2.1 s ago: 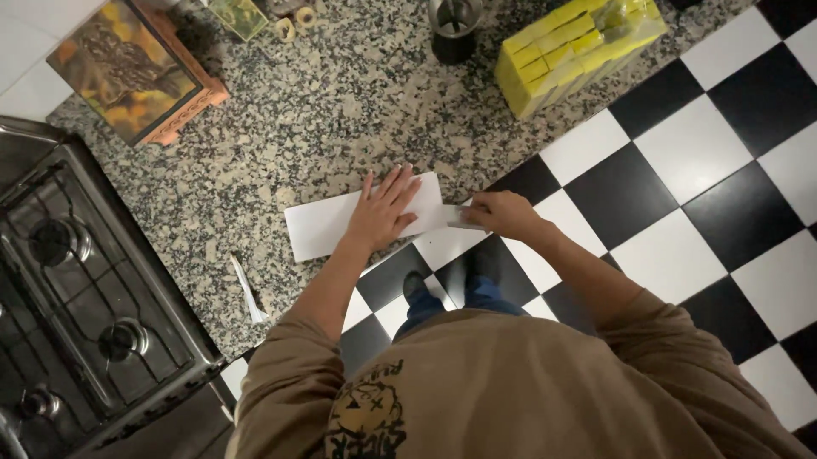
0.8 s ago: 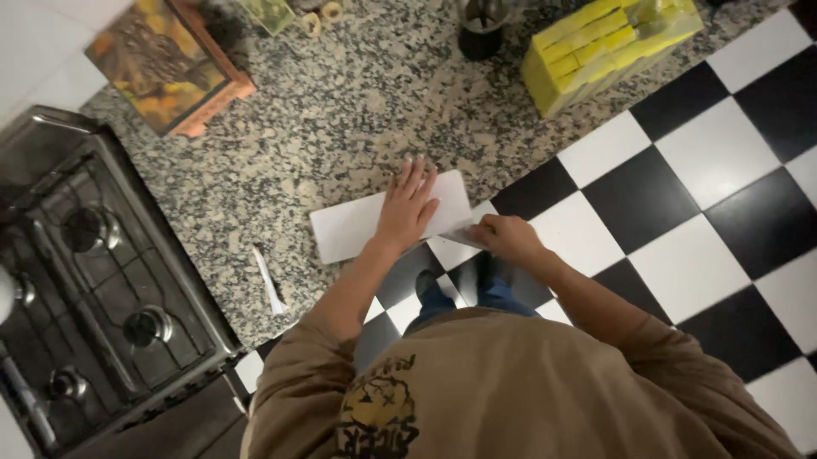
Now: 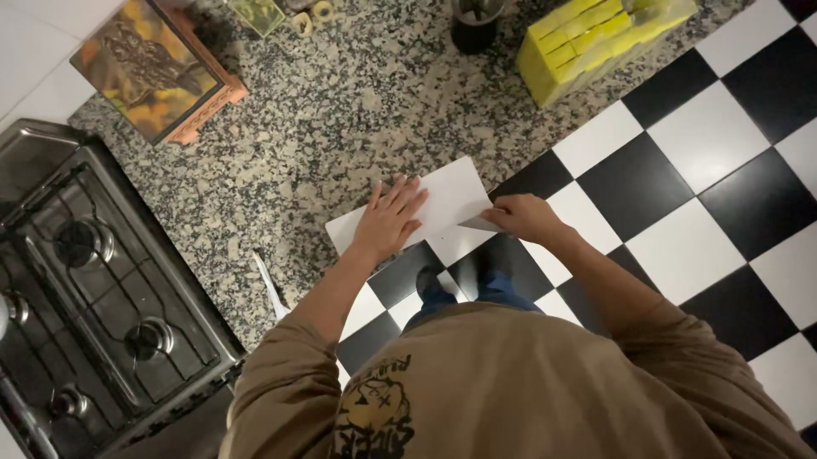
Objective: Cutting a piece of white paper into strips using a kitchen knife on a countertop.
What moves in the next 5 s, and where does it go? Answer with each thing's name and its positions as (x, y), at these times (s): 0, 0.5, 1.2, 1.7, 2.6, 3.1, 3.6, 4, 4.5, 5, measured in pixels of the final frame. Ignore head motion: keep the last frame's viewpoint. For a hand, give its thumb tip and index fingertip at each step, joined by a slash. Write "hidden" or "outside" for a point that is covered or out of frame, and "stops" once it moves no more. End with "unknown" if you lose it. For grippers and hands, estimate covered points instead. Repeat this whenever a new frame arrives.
steel kitchen knife: (484, 223) (470, 230) (440, 254) (417, 263) (389, 291) (470, 194) (476, 119) stops
left hand: (420, 221)/(425, 191) (419, 220)/(425, 191) (418, 219)/(424, 190) (418, 220)/(423, 191) (378, 232)/(391, 207) (367, 223)/(367, 197) (409, 251)/(403, 212) (411, 249)/(405, 217) (400, 236)/(405, 217) (414, 252)/(420, 230)
right hand: (485, 213)/(498, 222) (475, 226)/(488, 228) (451, 256)/(467, 260) (428, 266)/(440, 269) (408, 291)/(414, 285) (477, 209)/(488, 221) (488, 134)/(499, 113) (471, 234)/(450, 203) (466, 215)/(455, 198) (464, 235)/(448, 212)

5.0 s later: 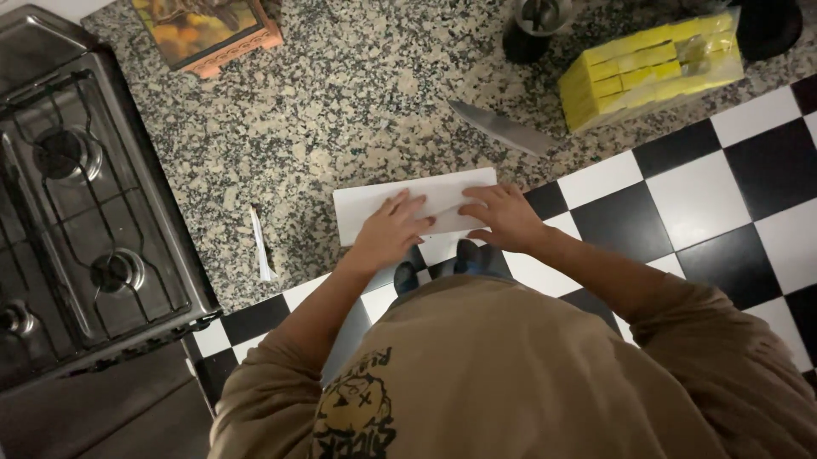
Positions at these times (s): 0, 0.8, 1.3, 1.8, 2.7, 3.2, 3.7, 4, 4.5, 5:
left hand: (419, 243)/(431, 223) (415, 229)/(415, 225) (413, 219)/(412, 211) (409, 222)/(416, 202) (391, 187)/(378, 182) (391, 181)/(379, 171) (403, 199)/(420, 180) (429, 227)/(431, 184) (422, 250)/(417, 190) (394, 227)/(382, 180)
right hand: (473, 238)/(463, 212) (470, 216)/(473, 210) (463, 212)/(468, 191) (456, 206)/(464, 203) (454, 184)/(467, 173) (453, 177)/(468, 165) (454, 179)/(467, 166) (454, 179)/(467, 164) (432, 246)/(440, 189) (474, 229)/(492, 179)

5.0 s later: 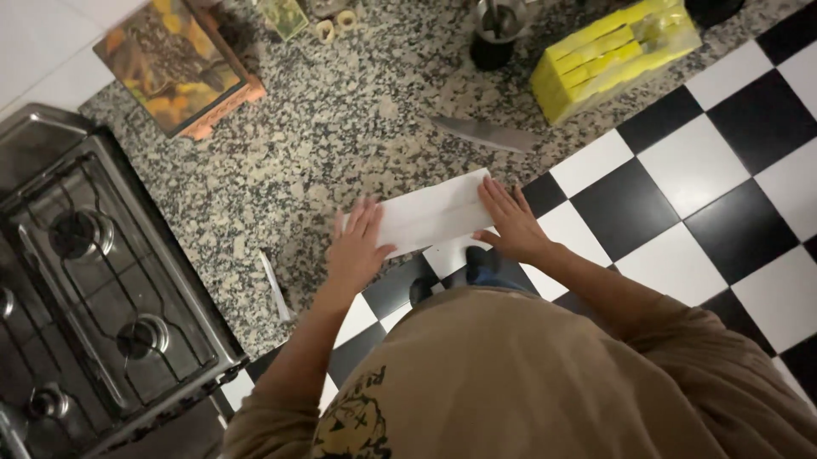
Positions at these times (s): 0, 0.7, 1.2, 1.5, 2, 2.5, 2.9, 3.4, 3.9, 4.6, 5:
steel kitchen knife: (492, 134) (486, 138) (489, 141) (506, 149) (515, 185) (518, 201) (517, 208) (511, 211) (507, 228) (496, 234) (495, 227)
left hand: (397, 249)/(378, 206) (428, 219)/(428, 203) (432, 217)/(429, 215) (432, 221)/(429, 215) (439, 215)/(433, 205) (479, 205)/(500, 190) (485, 213)/(497, 185) (484, 210)/(498, 184) (484, 208)/(500, 183) (484, 208)/(500, 183) (475, 197)/(488, 172)
right hand: (474, 237)/(482, 186) (497, 157)/(514, 133) (502, 164)/(520, 138) (518, 172)/(539, 150) (545, 192)/(541, 180) (534, 199)/(524, 185) (531, 206)/(526, 195) (521, 206)/(531, 209) (522, 225)/(531, 226) (503, 230)/(518, 239) (509, 224)/(519, 235)

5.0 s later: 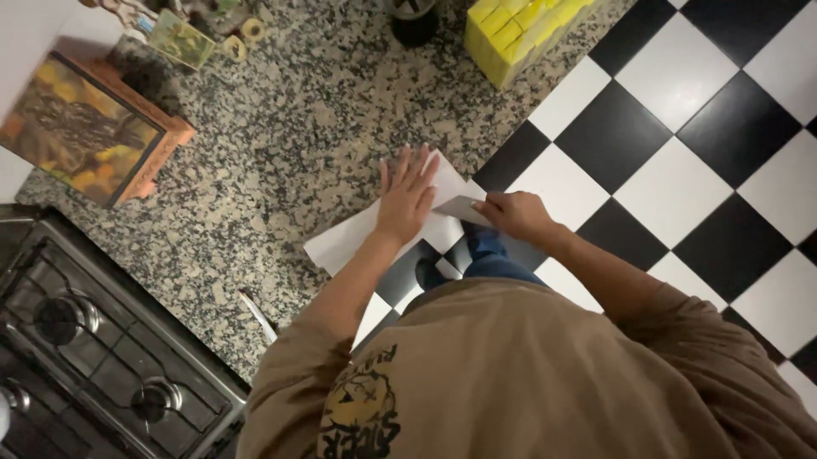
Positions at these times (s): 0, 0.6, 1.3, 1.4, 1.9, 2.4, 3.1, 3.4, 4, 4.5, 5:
steel kitchen knife: (467, 209) (461, 207) (460, 227) (459, 226) (452, 226) (436, 231) (419, 244) (423, 248) (415, 241) (404, 252) (389, 266)
left hand: (434, 190)/(440, 160) (404, 219)/(416, 192) (405, 219)/(418, 194) (405, 219)/(418, 193) (406, 218)/(419, 193) (405, 218)/(418, 192) (401, 213)/(413, 188) (385, 216)/(397, 193) (369, 245)/(382, 223) stops
right hand: (477, 206)/(492, 214) (468, 203)/(483, 208) (475, 227)/(483, 232) (470, 226)/(484, 231) (460, 226)/(477, 229) (445, 233)/(462, 236) (436, 250)/(453, 251) (437, 245)/(449, 246) (422, 240)/(440, 244) (416, 253)/(431, 255) (401, 266)/(417, 268)

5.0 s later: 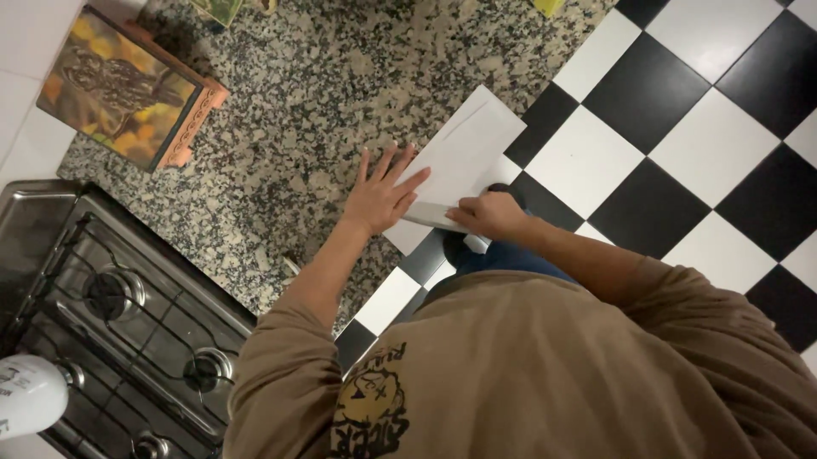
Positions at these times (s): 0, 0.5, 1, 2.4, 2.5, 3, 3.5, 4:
steel kitchen knife: (438, 217) (435, 230) (431, 231) (506, 208) (522, 192) (514, 69) (485, 57) (491, 60)
flat white paper strip: hidden hidden hidden hidden hidden (381, 123) (353, 146) (353, 146)
left hand: (415, 192)/(429, 168) (416, 193)/(429, 169) (420, 197)/(429, 168) (428, 197)/(433, 159) (426, 195)/(435, 160) (355, 158)/(370, 131) (428, 210)/(396, 182) (441, 219)/(427, 191)
right hand: (451, 215)/(466, 218) (451, 233)/(469, 235) (444, 232)/(459, 231) (533, 204)/(542, 207) (549, 188)/(567, 201) (527, 73)/(548, 76) (508, 82)/(504, 60) (477, 109)/(474, 92)

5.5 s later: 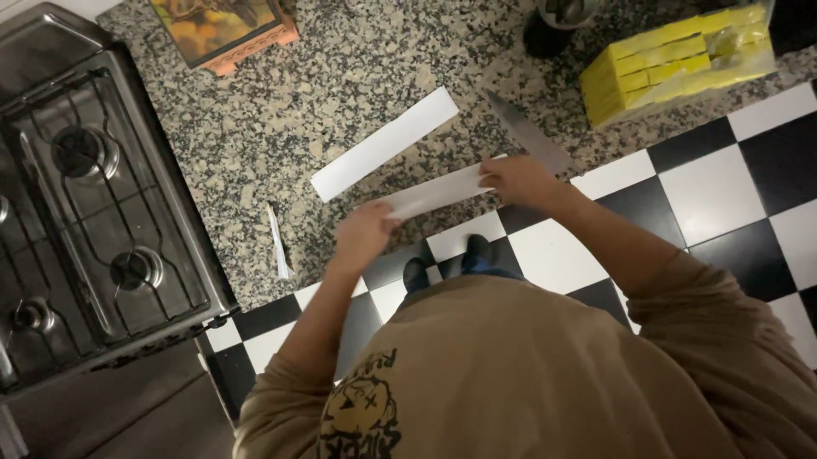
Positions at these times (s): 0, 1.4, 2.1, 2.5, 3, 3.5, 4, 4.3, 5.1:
folded white paper sheet: (434, 194) (432, 194) (436, 191) (431, 196) (430, 198) (425, 209) (426, 208) (424, 204) (411, 203)
left hand: (391, 219)/(392, 209) (457, 245)/(445, 194) (434, 261)/(421, 209) (404, 275)/(377, 228) (393, 254)/(375, 228) (401, 225)/(397, 213) (406, 231)/(396, 201) (400, 221)/(397, 210) (362, 213)/(349, 206)
right hand: (483, 185)/(486, 174) (478, 176)/(492, 152) (455, 245)/(458, 189) (487, 231)/(504, 175) (459, 208)/(462, 182) (423, 212)/(425, 194) (440, 225)/(438, 188) (438, 221)/(440, 200) (432, 205)/(437, 191)

